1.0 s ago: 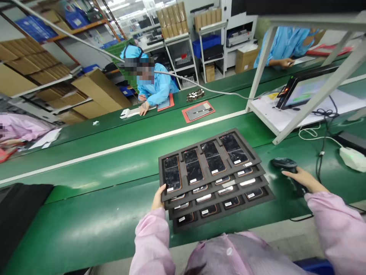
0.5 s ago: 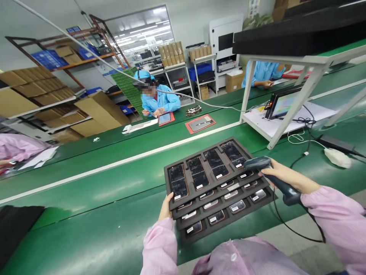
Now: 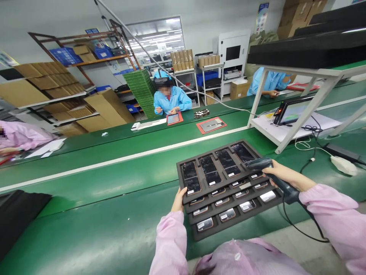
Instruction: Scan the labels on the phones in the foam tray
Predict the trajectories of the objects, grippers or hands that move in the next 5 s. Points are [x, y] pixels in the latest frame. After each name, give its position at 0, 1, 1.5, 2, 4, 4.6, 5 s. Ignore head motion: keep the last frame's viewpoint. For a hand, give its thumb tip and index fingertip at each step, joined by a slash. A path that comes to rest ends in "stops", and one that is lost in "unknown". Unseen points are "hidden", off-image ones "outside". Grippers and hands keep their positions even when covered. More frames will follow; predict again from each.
black handheld barcode scanner: [273, 176] [235, 195] [210, 206] [210, 210] [260, 196] [282, 185] [288, 199]
right hand: [259, 170]/[260, 164] [224, 189]/[227, 182] [200, 200]/[203, 192] [199, 204]/[203, 194] [248, 192]/[249, 184] [268, 180]/[269, 173] [276, 193]/[274, 181]

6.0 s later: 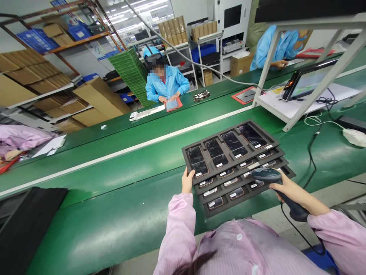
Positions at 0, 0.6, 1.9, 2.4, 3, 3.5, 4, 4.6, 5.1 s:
black handheld barcode scanner: [279, 188] [257, 198] [236, 222] [254, 214] [264, 216] [265, 218] [264, 216] [282, 205] [306, 191]
right hand: [268, 185]/[268, 169] [246, 194]/[247, 178] [227, 217]/[230, 199] [242, 208]/[247, 193] [253, 208]/[257, 193] [254, 211]/[255, 193] [253, 210]/[253, 192] [271, 199]/[273, 184] [296, 185]/[295, 172]

